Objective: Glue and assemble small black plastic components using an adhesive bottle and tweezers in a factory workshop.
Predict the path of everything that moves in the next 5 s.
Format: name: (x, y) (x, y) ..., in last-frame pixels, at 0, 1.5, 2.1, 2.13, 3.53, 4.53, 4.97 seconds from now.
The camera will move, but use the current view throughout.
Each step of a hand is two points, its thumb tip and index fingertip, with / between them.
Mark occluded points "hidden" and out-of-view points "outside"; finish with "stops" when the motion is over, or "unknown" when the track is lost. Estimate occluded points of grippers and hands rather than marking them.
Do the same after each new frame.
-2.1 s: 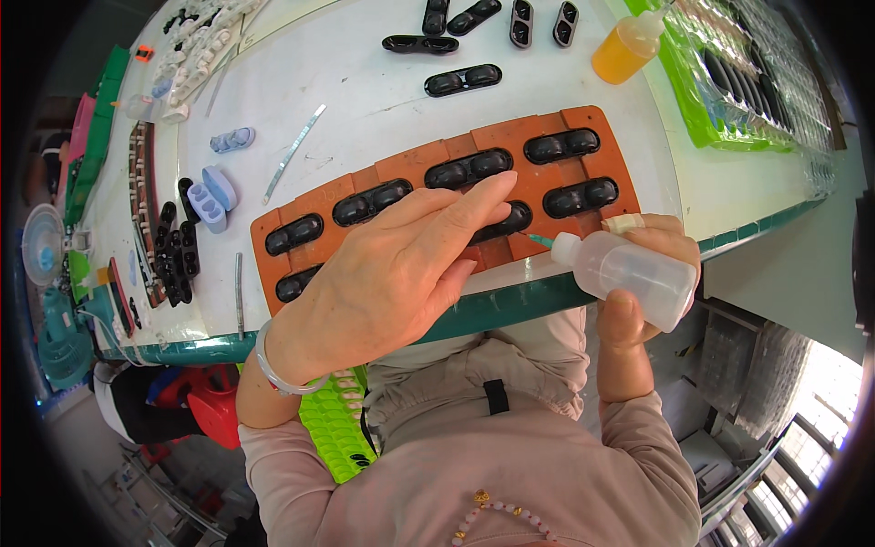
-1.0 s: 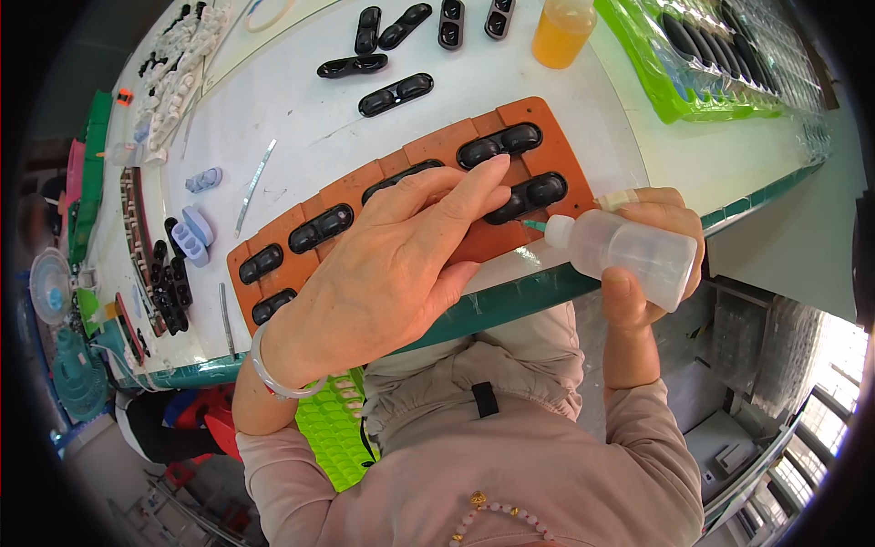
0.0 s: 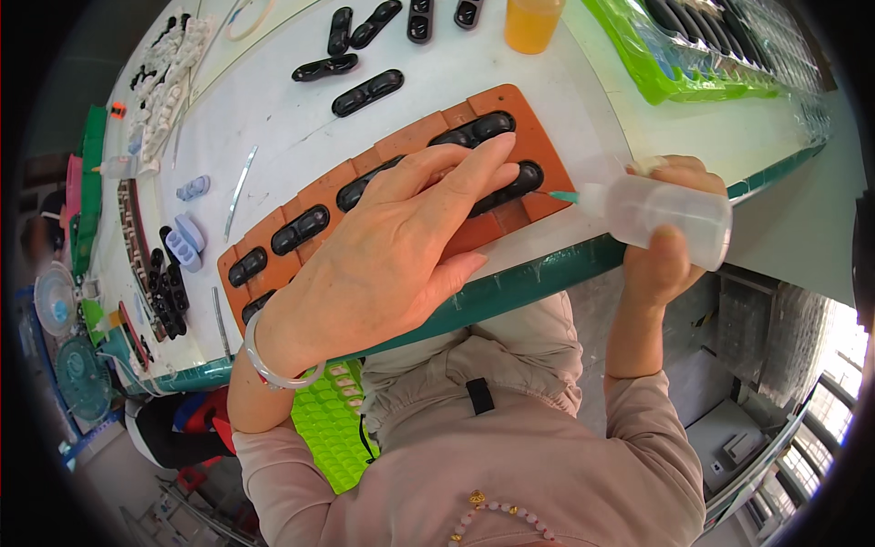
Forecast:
clear glue bottle with green nozzle: (662, 217) (685, 100) outside outside outside stops
thin flat metal strip tool: (239, 191) (239, 191) (239, 191) (239, 191) (268, 126) (165, 223) (181, 234)
light blue earbud case insert: (193, 187) (193, 187) (193, 187) (193, 187) hidden (172, 192) (261, 130)
left hand: (466, 262)/(510, 135) (327, 320)/(286, 267) (216, 353)/(211, 340) (216, 353)/(216, 339) (236, 153)/(241, 80) (157, 234)/(160, 201) (151, 238)/(143, 163)
right hand: (639, 230)/(660, 167) (666, 121)/(709, 69) outside outside (233, 122)/(238, 102) (181, 173)/(144, 185) (266, 142)/(237, 112)

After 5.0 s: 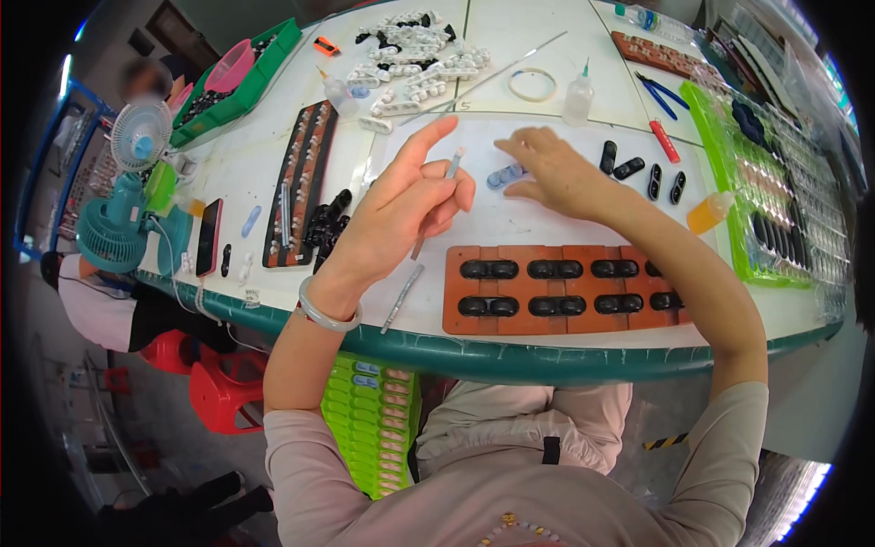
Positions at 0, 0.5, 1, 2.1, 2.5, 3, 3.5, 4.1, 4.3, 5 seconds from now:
thin flat metal strip tool: (439, 201) (609, 197) (650, 205) (641, 237) (623, 203) (630, 231) hidden hidden hidden (602, 251)
left hand: (446, 184)/(452, 124) (615, 233)/(616, 226) (668, 247)/(668, 239) (656, 256)/(664, 251) (640, 244)/(650, 227) (637, 255)/(641, 247) (655, 247)/(655, 239) (670, 264)/(680, 253) (641, 256)/(652, 246) (631, 257)/(647, 252)
right hand: (512, 187)/(500, 149) (639, 189)/(629, 157) (683, 280)/(684, 261) (671, 293)/(682, 269) (668, 291)/(683, 260) (691, 279)/(686, 256) (675, 270)/(670, 259) (672, 297)/(678, 276) (657, 303)/(666, 272) (661, 306)/(655, 264)

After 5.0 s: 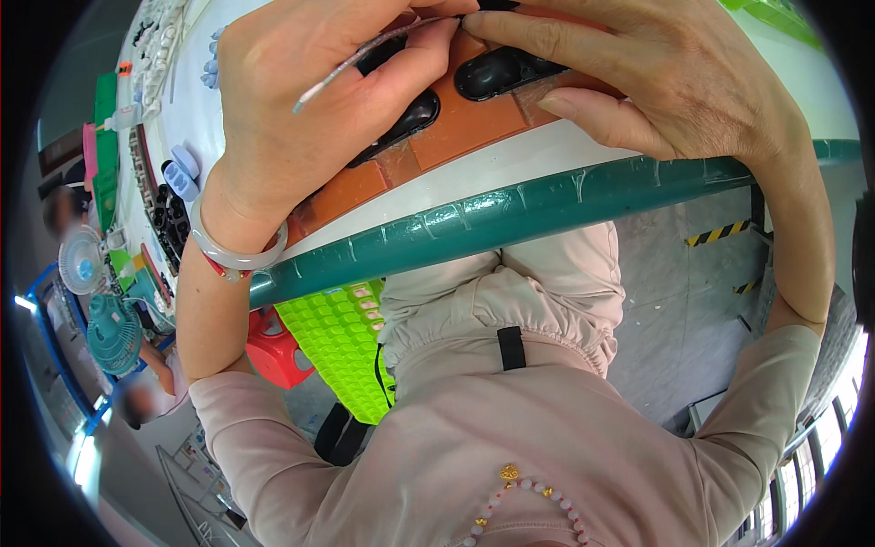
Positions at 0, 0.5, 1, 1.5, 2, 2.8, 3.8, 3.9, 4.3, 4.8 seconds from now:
thin flat metal strip tool: (366, 52) (372, 78) (308, 33) (356, 19) (348, 43) (325, 71) (281, 150) (289, 156) (309, 135) (225, 108)
left hand: (425, 28)/(448, 1) (424, 40)/(436, 8) (333, 41)/(315, 16) (382, 40)/(377, 16) (368, 59)/(379, 33) (339, 82)/(339, 61) (328, 104)/(330, 85) (329, 105)/(334, 85) (332, 101)/(338, 86) (253, 123)/(258, 104)
right hand: (537, 95)/(489, 12) (545, 108)/(499, 25) (538, 79)/(511, 20) (520, 74)/(444, 44) (464, 114)/(423, 54) (471, 111)/(390, 74) (410, 164)/(374, 73) (414, 165)/(374, 72) (479, 128)/(373, 75) (481, 132)/(387, 79)

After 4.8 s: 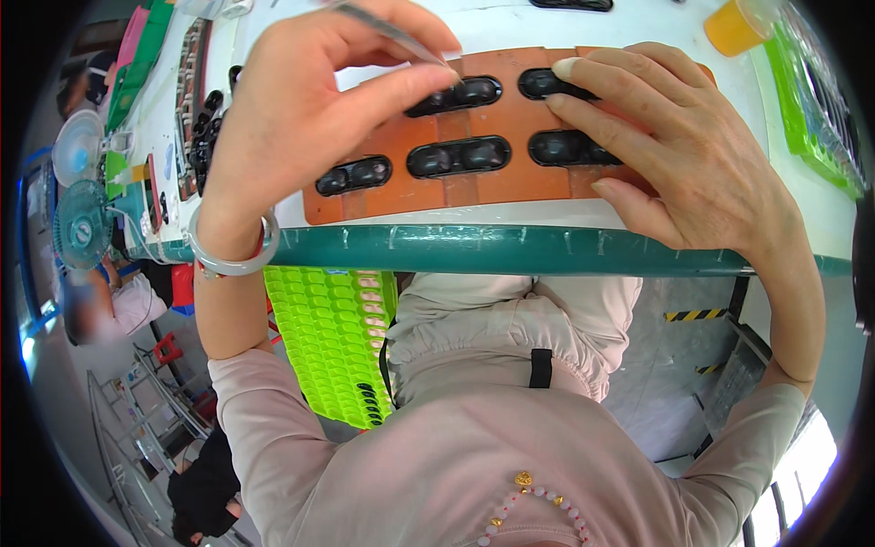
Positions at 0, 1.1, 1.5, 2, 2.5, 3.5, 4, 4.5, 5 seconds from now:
thin flat metal strip tool: (394, 34) (348, 49) (396, 93) (393, 113) (415, 120) (415, 163) (404, 185) (366, 163) (378, 160)
left hand: (422, 66)/(431, 52) (393, 79)/(406, 66) (410, 110)/(427, 93) (407, 112)/(422, 97) (414, 116)/(432, 101) (411, 120)/(427, 106) (389, 130)/(419, 107) (405, 121)/(418, 92) (407, 118)/(426, 91)
right hand: (619, 180)/(572, 102) (557, 186)/(498, 110) (522, 181)/(469, 119) (507, 193)/(457, 110) unknown

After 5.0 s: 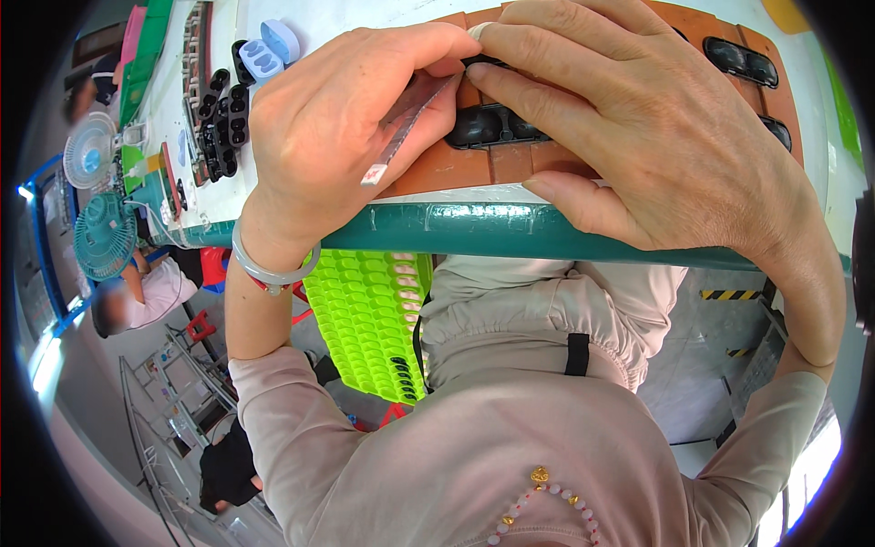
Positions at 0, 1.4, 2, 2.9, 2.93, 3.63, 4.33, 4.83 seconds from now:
thin flat metal strip tool: (406, 129) (379, 97) (290, 60) (383, 49) (383, 54) (317, 57) (332, 100) (338, 127)
left hand: (438, 79)/(460, 46) (409, 81)/(434, 50) (312, 89)/(310, 64) (389, 76)/(393, 55) (390, 79)/(393, 59) (328, 77)/(323, 46) (348, 94)/(356, 64) (352, 103)/(354, 69)

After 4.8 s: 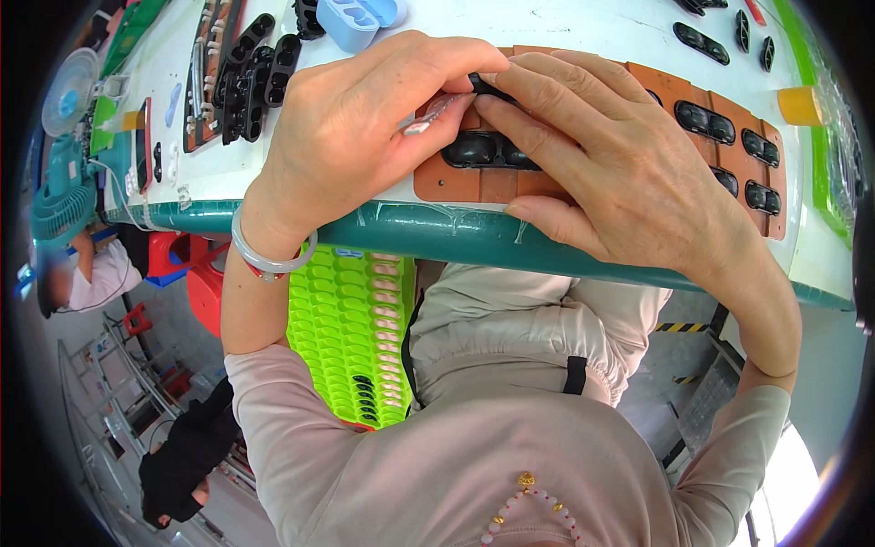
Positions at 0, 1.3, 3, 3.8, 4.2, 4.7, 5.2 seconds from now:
thin flat metal strip tool: (432, 114) (728, 184) (728, 164) (719, 139) (677, 156) (691, 167) (659, 145)
left hand: (446, 94)/(486, 61) (740, 214)/(745, 201) (727, 178)/(748, 159) (718, 169)/(738, 145) (680, 179)/(696, 161) (689, 181)/(713, 172) (663, 159)/(690, 136)
right hand: (519, 206)/(489, 101) (767, 247)/(781, 219) (762, 251)/(766, 217) (725, 240)/(731, 204) (726, 248)/(734, 208) (703, 234)/(709, 197) (703, 240)/(711, 197)

